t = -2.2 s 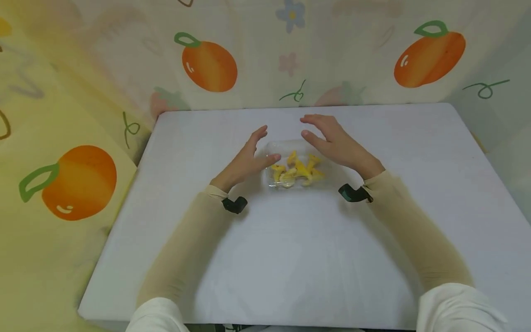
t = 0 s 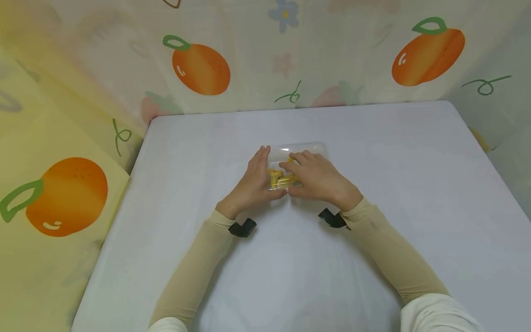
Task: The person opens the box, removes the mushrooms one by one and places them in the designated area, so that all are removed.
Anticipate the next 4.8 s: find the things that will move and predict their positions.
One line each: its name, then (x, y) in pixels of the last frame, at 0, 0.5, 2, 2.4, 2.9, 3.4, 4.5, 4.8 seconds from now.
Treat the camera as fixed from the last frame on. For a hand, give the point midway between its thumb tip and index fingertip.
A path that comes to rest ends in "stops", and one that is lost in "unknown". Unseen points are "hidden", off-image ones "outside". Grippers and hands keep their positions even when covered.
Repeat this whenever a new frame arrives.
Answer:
right hand: (280, 177) (281, 177) (284, 172) (282, 164) (296, 151) (317, 125) (328, 116) (325, 121)

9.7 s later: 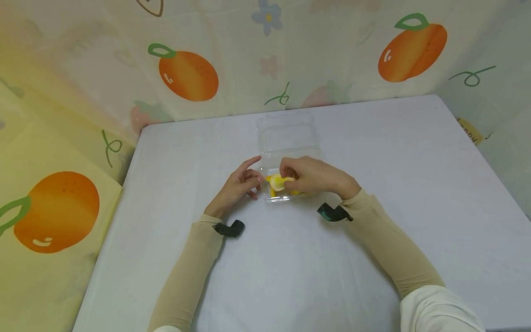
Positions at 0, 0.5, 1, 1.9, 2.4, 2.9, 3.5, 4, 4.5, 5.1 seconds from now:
yellow mushroom with wide cap: (280, 182) (278, 179) (278, 166) (280, 157) (284, 153) (292, 143) (302, 137) (310, 131) (318, 127) (328, 122)
right hand: (281, 182) (280, 183) (274, 166) (276, 158) (281, 154) (290, 145) (299, 137) (306, 130) (313, 125) (323, 120)

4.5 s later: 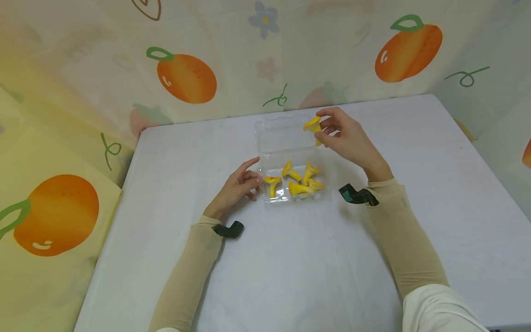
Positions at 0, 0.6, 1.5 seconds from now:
yellow mushroom with wide cap: (315, 128) (326, 123) (334, 124)
right hand: (311, 126) (321, 121) (329, 120)

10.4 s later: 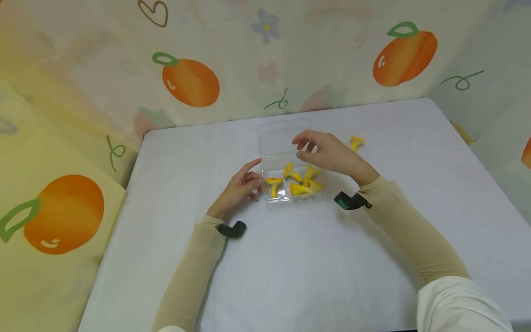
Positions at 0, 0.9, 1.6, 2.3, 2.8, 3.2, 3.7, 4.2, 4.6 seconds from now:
yellow trumpet-shaped mushroom: (299, 190) (299, 190) (299, 190) (297, 189) (297, 188) (297, 188) (295, 185) (293, 179) (292, 175)
right hand: (291, 151) (285, 175) (287, 182) (289, 186) (287, 189) (288, 189) (284, 187) (284, 179) (283, 175)

